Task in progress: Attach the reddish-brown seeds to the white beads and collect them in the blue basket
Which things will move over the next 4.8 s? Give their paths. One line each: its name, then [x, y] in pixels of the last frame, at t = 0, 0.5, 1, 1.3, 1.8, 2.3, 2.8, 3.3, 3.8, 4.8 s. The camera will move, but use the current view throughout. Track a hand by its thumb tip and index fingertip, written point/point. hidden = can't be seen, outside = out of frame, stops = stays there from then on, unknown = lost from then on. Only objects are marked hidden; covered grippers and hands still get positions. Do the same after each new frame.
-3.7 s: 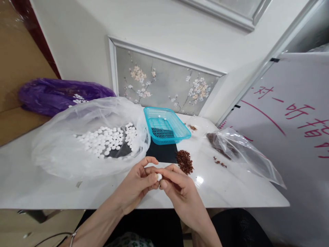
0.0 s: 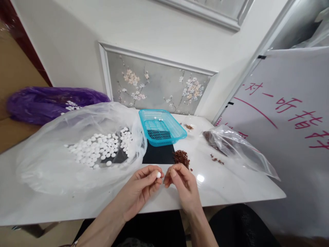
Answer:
white bead: [159, 175] [158, 174] [158, 175] [156, 175] [157, 179] [155, 177] [155, 178] [154, 178] [154, 178] [158, 184]
reddish-brown seed: [169, 172] [164, 178] [162, 179] [161, 179] [161, 180] [159, 178] [158, 177] [157, 178] [157, 178] hidden
left hand: [159, 173]/[161, 174] [157, 173]/[160, 169] [158, 174]/[160, 174] [157, 174]/[158, 175] [159, 177]/[159, 177] [156, 174]/[156, 175] [157, 178]/[157, 177] [155, 177]/[157, 177] [155, 176]/[156, 175] [159, 181]/[156, 175]
right hand: [173, 171]/[169, 178] [167, 179]/[169, 176] [164, 180]/[164, 179] [163, 182]/[161, 184] [163, 181]/[162, 183] [161, 180]/[158, 182] [160, 180]/[159, 185] [157, 179]/[160, 182] [158, 180]/[158, 174] [162, 185]/[151, 183]

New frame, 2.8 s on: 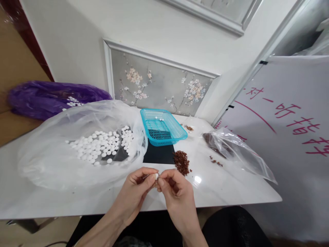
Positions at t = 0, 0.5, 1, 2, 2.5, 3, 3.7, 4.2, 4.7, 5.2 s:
white bead: [157, 176] [155, 176] [155, 176] [159, 182] [159, 181] [170, 131] stops
white bead: hidden hidden hidden hidden hidden hidden hidden [150, 167] [156, 173] [156, 176]
reddish-brown seed: hidden hidden hidden hidden hidden hidden hidden hidden [167, 177] [159, 178]
right hand: [160, 179]/[159, 184] [158, 178]/[161, 181] [158, 179]/[159, 173] [162, 184]/[152, 181] [163, 186]/[154, 179] [174, 135]/[170, 126] [188, 152]/[181, 149] [194, 169]/[190, 171] [170, 175]/[169, 180] [163, 177]/[162, 185]

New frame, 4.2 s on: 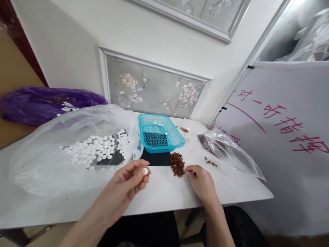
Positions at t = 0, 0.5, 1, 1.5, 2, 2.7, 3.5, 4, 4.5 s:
white bead: [145, 171] [152, 176] [151, 179] [151, 181] [151, 182] [154, 188] [167, 146] stops
reddish-brown seed: hidden [162, 179] [154, 181] [154, 180] [152, 180] hidden hidden hidden hidden
left hand: [145, 172]/[146, 167] [152, 174]/[154, 174] [151, 177]/[151, 183] [151, 179]/[152, 182] [152, 180]/[152, 179] [156, 186]/[152, 175] [132, 167]/[135, 160] [99, 162]/[105, 160] unknown
right hand: [190, 171]/[185, 173] [165, 178]/[164, 182] [158, 180]/[157, 188] [156, 181]/[156, 188] [155, 180]/[154, 180] [156, 190]/[147, 188] [168, 149]/[167, 147] [187, 157]/[181, 154] [190, 173]/[184, 172]

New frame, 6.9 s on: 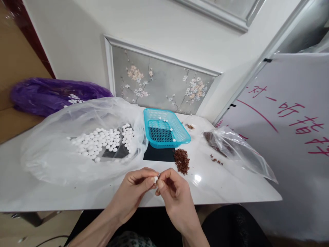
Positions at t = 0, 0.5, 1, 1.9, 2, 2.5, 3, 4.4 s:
white bead: [155, 180] [156, 176] [156, 178] [158, 181] [160, 173] [166, 141] hidden hidden
left hand: [157, 178]/[159, 180] [158, 176]/[159, 173] [156, 177]/[155, 166] [158, 179]/[156, 170] [158, 178]/[158, 170] [115, 151]/[125, 151] unknown
right hand: [158, 180]/[160, 188] [162, 179]/[160, 180] [160, 183]/[149, 171] [161, 183]/[150, 174] [160, 184]/[150, 175] [177, 137]/[172, 132] [195, 166]/[190, 166] [160, 176]/[158, 185]

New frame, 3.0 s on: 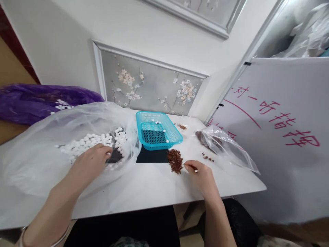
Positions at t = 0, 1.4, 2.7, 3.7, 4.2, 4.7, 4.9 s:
right hand: [188, 165]/[183, 166] [153, 178]/[152, 187] [153, 184]/[143, 182] [155, 181]/[149, 179] [176, 142]/[171, 137] [184, 172]/[180, 174] [185, 171]/[182, 175]

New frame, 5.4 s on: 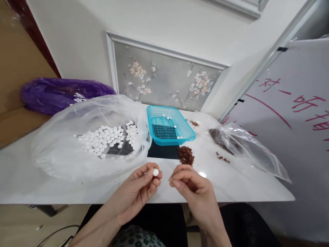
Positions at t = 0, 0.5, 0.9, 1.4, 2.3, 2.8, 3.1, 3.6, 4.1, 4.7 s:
white bead: [156, 172] [154, 174] [156, 175] [156, 176] [158, 180] [160, 181] [160, 182] [159, 180] [175, 133] hidden
reddish-brown seed: [171, 180] [163, 180] [160, 177] [158, 179] hidden hidden hidden hidden hidden hidden
left hand: [155, 171]/[158, 168] [154, 173]/[156, 173] [155, 171]/[157, 175] [155, 173]/[156, 178] [158, 177]/[156, 172] [162, 180]/[156, 175] [163, 180]/[158, 177] [159, 178]/[157, 176] [126, 150]/[132, 147] [118, 148]/[121, 151]
right hand: [174, 182]/[174, 184] [165, 180]/[167, 182] [163, 176]/[161, 180] [162, 178]/[160, 185] [161, 183]/[151, 175] [162, 184]/[152, 178] [165, 183]/[153, 179] [163, 184]/[152, 177] [176, 138]/[174, 132] [197, 167]/[192, 169]

